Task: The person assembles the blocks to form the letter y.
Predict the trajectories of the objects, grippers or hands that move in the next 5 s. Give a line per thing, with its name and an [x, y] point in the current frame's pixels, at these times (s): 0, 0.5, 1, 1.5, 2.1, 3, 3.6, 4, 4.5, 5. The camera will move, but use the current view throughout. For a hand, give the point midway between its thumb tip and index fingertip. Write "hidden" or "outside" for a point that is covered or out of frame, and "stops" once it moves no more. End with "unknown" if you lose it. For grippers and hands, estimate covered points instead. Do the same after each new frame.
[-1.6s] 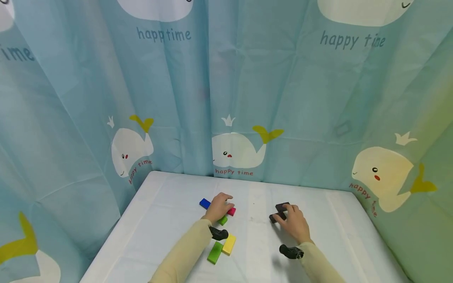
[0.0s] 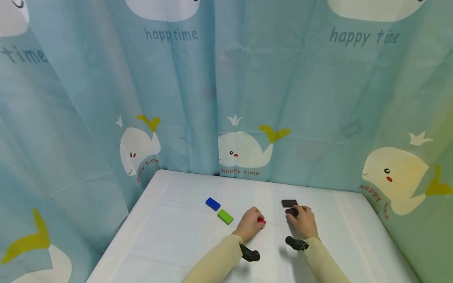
small pink square block: [261, 222] [273, 229] stops
dark brown rectangular block: [292, 211] [289, 216] [287, 217] [284, 219] [281, 219] stops
left hand: [273, 222] [285, 230] stops
right hand: [301, 212] [297, 215] [294, 217] [291, 218] stops

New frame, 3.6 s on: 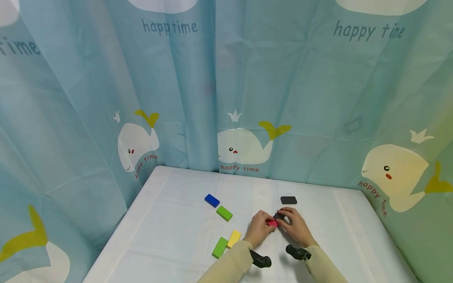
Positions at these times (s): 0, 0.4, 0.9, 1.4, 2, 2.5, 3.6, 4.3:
right hand: [286, 216] [286, 216] [286, 216] [288, 215] [301, 200] [295, 199] [299, 205] [297, 206]

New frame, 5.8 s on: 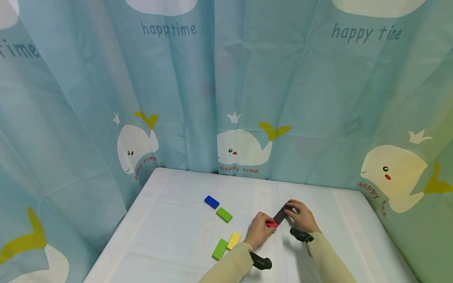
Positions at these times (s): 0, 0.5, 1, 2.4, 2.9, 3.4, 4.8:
left hand: [284, 226] [283, 226] [283, 226] [284, 226] [284, 226] [284, 225] [236, 214]
right hand: [295, 208] [294, 208] [294, 209] [294, 208] [294, 208] [295, 210] [286, 221]

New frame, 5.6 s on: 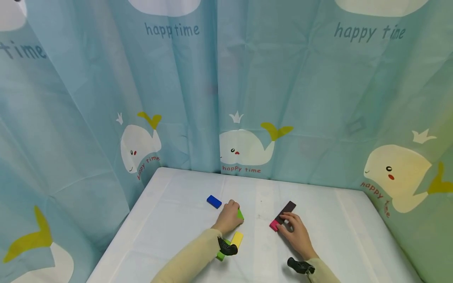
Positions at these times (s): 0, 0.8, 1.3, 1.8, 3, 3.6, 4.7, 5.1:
green rectangular block: [239, 215] [253, 215] [264, 214] stops
left hand: [249, 215] [264, 215] [275, 213] [276, 216] [277, 216] [277, 216] [225, 198] [228, 200]

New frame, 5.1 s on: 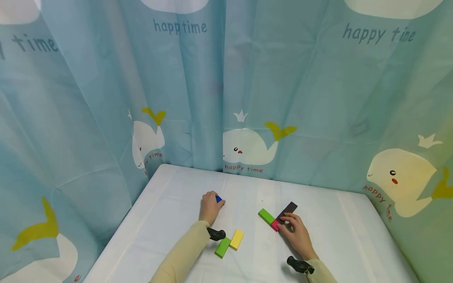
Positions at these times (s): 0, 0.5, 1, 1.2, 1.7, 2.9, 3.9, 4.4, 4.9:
blue rectangular block: [218, 199] [229, 201] [230, 201] [232, 200] [240, 196] [253, 203] [256, 205] stops
left hand: [230, 199] [241, 202] [243, 202] [244, 201] [251, 196] [263, 203] [267, 205] stops

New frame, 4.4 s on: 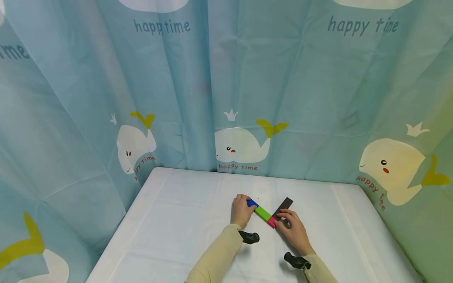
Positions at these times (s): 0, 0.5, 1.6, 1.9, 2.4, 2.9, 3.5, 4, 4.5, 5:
yellow rectangular block: [233, 240] [233, 240] [233, 240] [233, 240] [233, 240] [235, 239] [250, 240] [263, 236] stops
left hand: [262, 202] [262, 203] [262, 202] [257, 200] [250, 217] [246, 240] [261, 242] [272, 238] stops

